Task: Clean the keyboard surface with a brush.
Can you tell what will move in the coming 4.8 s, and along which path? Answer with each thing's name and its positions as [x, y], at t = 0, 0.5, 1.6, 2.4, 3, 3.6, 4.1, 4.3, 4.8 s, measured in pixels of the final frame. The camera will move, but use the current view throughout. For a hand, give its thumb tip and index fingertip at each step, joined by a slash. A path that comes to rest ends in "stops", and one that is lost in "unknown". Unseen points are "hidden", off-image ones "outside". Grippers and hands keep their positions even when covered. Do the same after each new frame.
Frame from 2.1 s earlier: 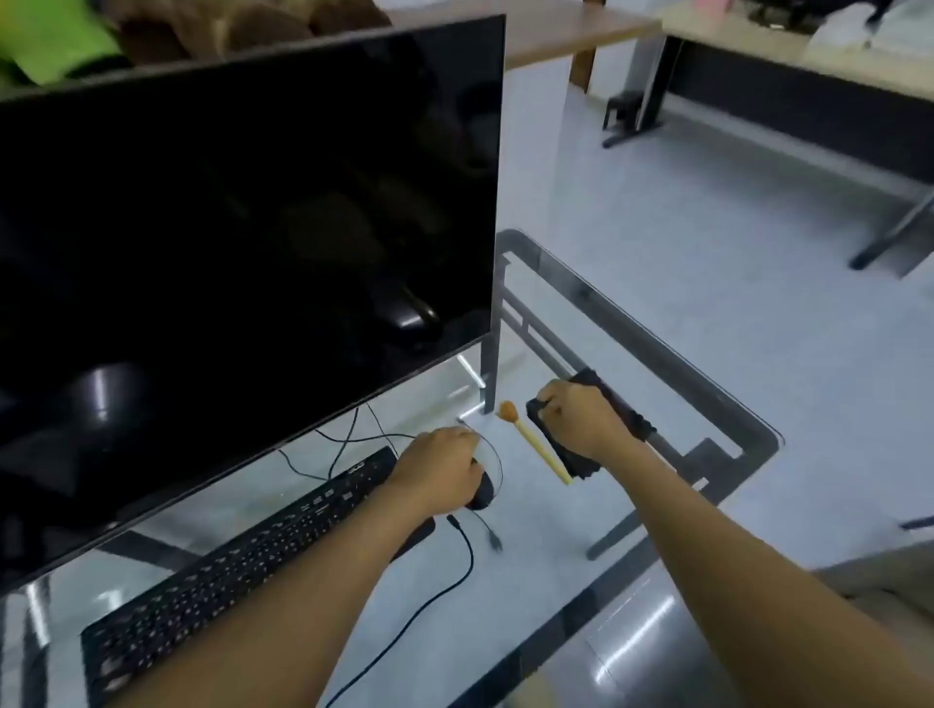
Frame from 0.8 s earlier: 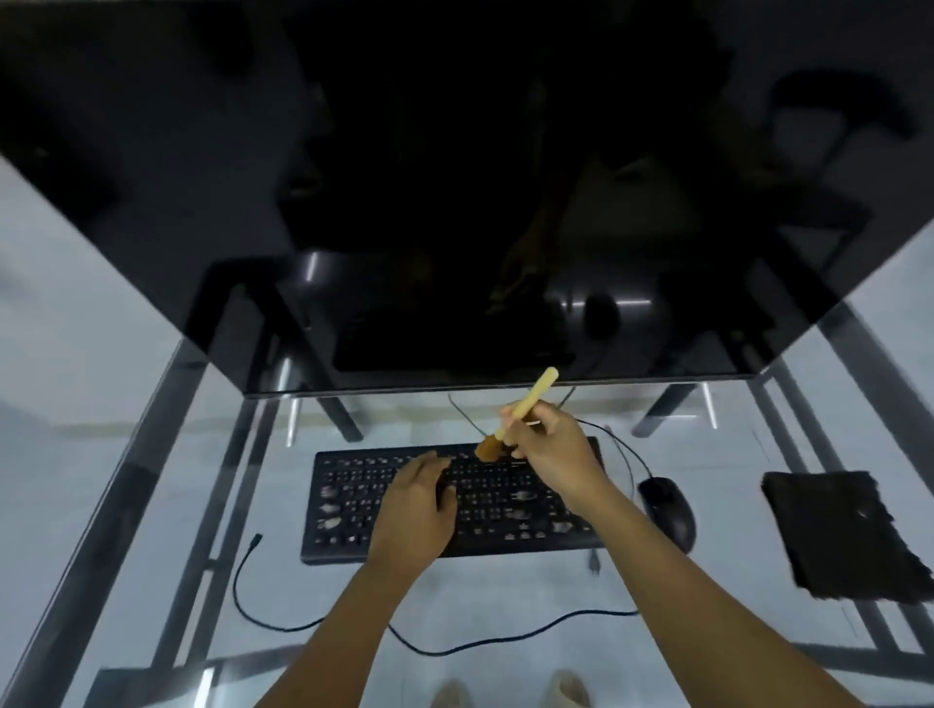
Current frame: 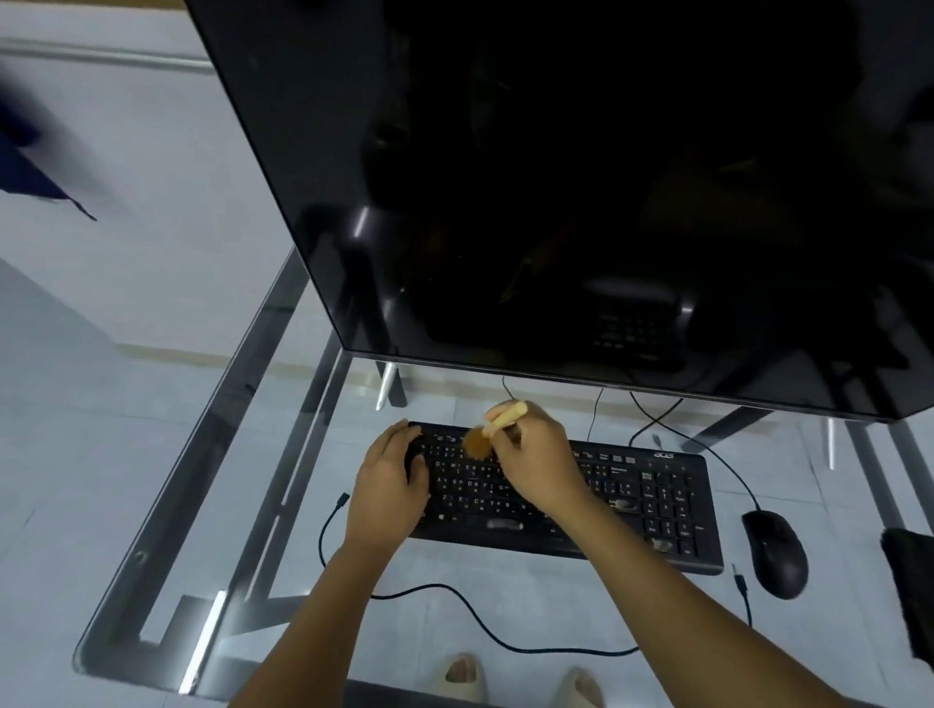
yellow-handled brush: [495, 428] [470, 417] [498, 442] [476, 473] [522, 441] [561, 437] [606, 447] [605, 459] [616, 480]
left hand: [417, 456]/[416, 426] [404, 465]/[408, 433] [396, 483]/[405, 444] [398, 473]/[393, 442] [464, 527]/[454, 467] [486, 538]/[483, 494] [495, 529]/[493, 488] [503, 527]/[500, 487] [509, 521]/[505, 480]
right hand: [495, 424]/[488, 421] [471, 411]/[470, 415] [497, 443]/[491, 440] [467, 466]/[464, 467] [524, 442]/[516, 438] [562, 440]/[554, 433] [601, 450]/[595, 444] [602, 460]/[595, 457] [610, 475]/[607, 472]

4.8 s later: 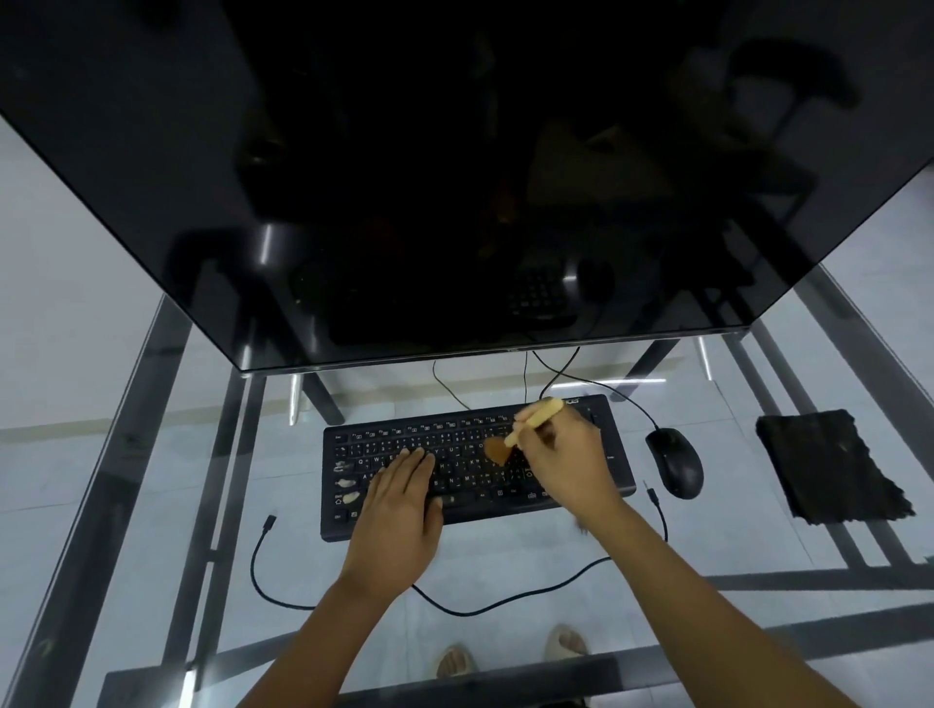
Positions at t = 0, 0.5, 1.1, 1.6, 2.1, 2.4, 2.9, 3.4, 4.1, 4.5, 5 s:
yellow-handled brush: [522, 431] [547, 386] [516, 456] [536, 410] [590, 398] [626, 394] [625, 433] [644, 435] [532, 403] [479, 400] [413, 427]
left hand: [437, 495]/[429, 459] [455, 486]/[449, 447] [459, 483]/[452, 453] [499, 466]/[491, 420] [519, 463]/[510, 421] [515, 467]/[508, 423] [513, 468]/[506, 424] [511, 466]/[503, 423] [382, 482]/[359, 446] [373, 505]/[338, 465] [379, 525]/[309, 474]
right hand: [518, 428]/[515, 425] [544, 387]/[539, 383] [513, 444]/[508, 442] [552, 397]/[543, 398] [606, 391]/[599, 393] [632, 386]/[628, 390] [643, 412]/[639, 418] [651, 411]/[649, 418] [545, 389]/[545, 392] [487, 386]/[486, 387] [425, 404]/[421, 404]

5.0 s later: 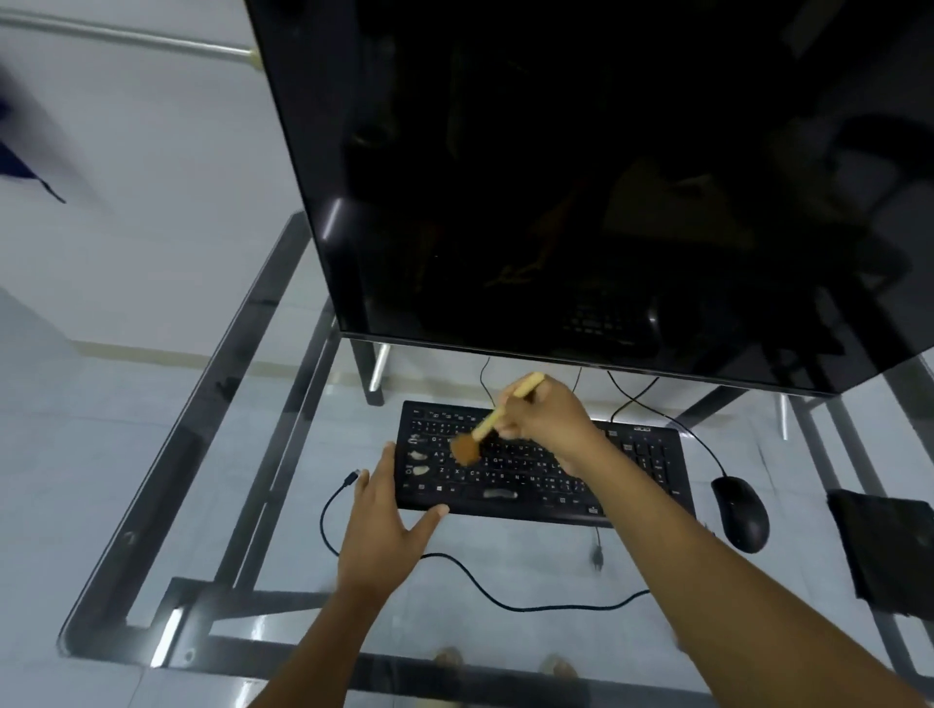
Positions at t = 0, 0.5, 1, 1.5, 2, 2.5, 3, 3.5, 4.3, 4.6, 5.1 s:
yellow-handled brush: [496, 418] [433, 404] [497, 398] [503, 414] [489, 429] [483, 442] [504, 394] [461, 387] [524, 427] [532, 423] [562, 415]
right hand: [512, 398]/[508, 398] [441, 390]/[434, 393] [490, 399]/[480, 400] [505, 407]/[498, 407] [484, 418]/[485, 424] [484, 427]/[481, 431] [501, 390]/[499, 390] [472, 376]/[469, 381] [534, 409]/[533, 412] [537, 410]/[533, 415] [564, 404]/[561, 408]

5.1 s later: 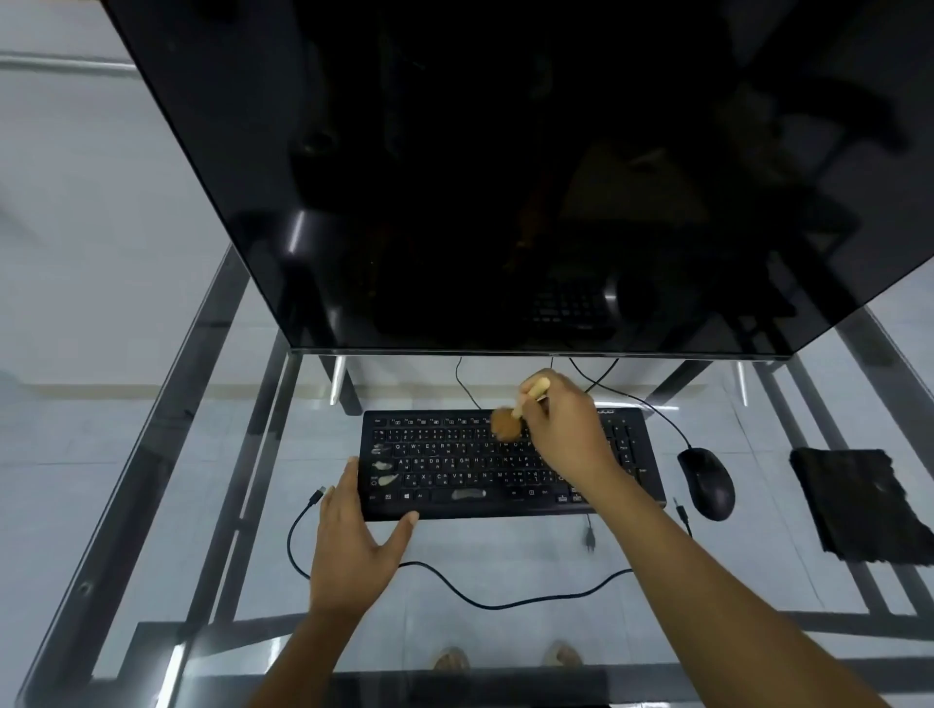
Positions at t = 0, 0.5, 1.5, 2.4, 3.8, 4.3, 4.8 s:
yellow-handled brush: [521, 407] [548, 405] [575, 414] [633, 413] [660, 403] [567, 395] [486, 408]
left hand: [415, 511]/[356, 455] [480, 470]/[458, 416] [484, 462]/[466, 416] [530, 466]/[522, 428] [533, 457]/[528, 422] [451, 461]/[438, 421] [429, 509]/[363, 450]
right hand: [522, 396]/[519, 401] [554, 398]/[547, 401] [580, 402]/[572, 408] [648, 396]/[643, 401] [672, 394]/[668, 395] [573, 388]/[565, 391] [490, 396]/[484, 399]

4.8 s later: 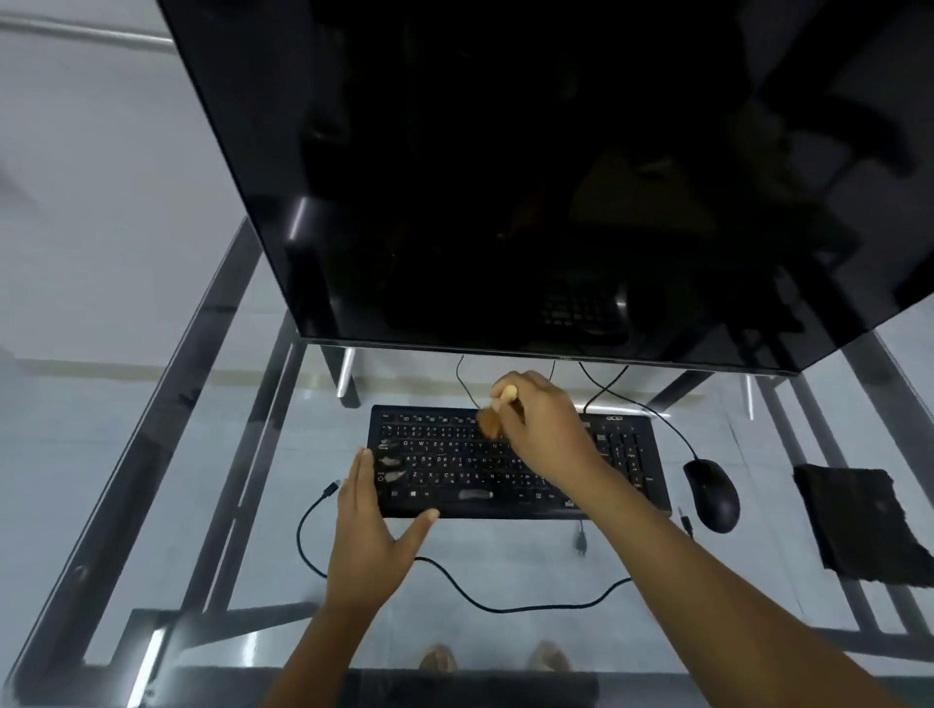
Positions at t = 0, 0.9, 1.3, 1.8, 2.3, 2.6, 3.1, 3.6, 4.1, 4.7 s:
yellow-handled brush: [498, 409] [418, 399] [459, 386] [495, 428] [405, 488] [466, 465] [512, 445] [562, 434] [584, 450] [584, 457]
right hand: [502, 397]/[495, 399] [431, 382]/[425, 384] [465, 381]/[456, 377] [499, 426]/[492, 421] [406, 482]/[402, 479] [479, 448]/[474, 447] [528, 441]/[525, 435] [577, 429]/[572, 427] [599, 446]/[592, 441] [606, 472]/[606, 474]

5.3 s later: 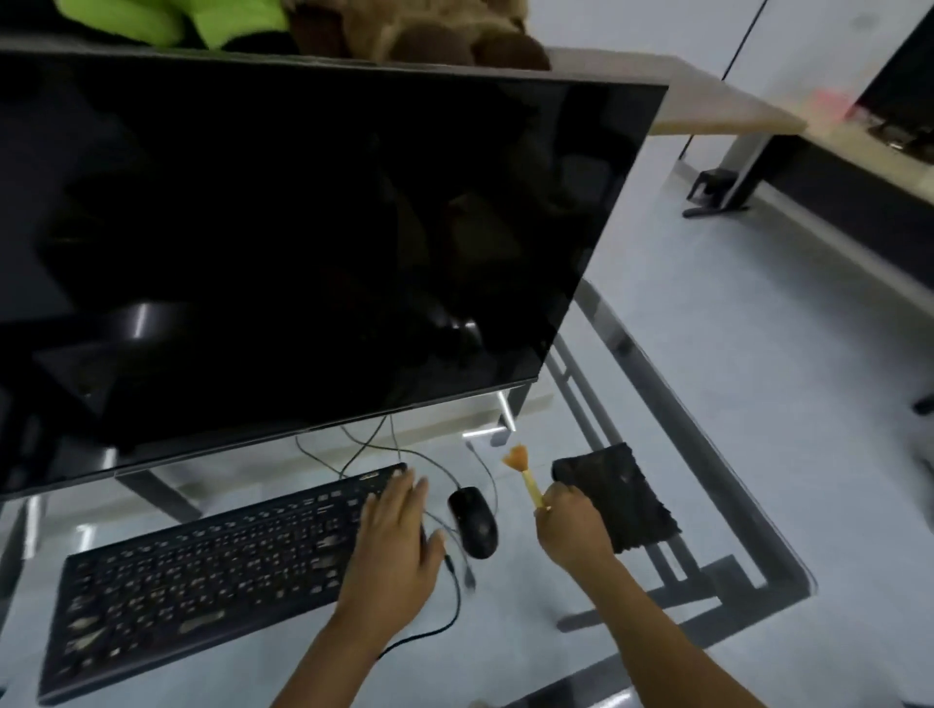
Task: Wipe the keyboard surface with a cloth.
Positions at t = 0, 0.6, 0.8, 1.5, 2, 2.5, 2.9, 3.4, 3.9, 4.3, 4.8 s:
black cloth: [619, 496] [608, 510] [607, 503] [399, 499] [181, 604] [214, 598] [211, 592] [233, 563] [211, 562] [201, 561] [211, 561]
left hand: [442, 523]/[425, 471] [543, 490]/[526, 445] [545, 486]/[527, 441] [373, 480]/[355, 464] [102, 596]/[92, 570] [111, 677]/[49, 586] [100, 655]/[61, 593] [107, 660]/[73, 604] stops
right hand: [542, 502]/[548, 504] [592, 464]/[596, 449] [621, 467]/[647, 451] [399, 462]/[397, 446] [185, 559]/[170, 500] [106, 640]/[110, 590] [140, 600]/[104, 586] [166, 573]/[143, 553] [132, 586]/[104, 571] [102, 591]/[76, 566] [114, 602]/[84, 586]

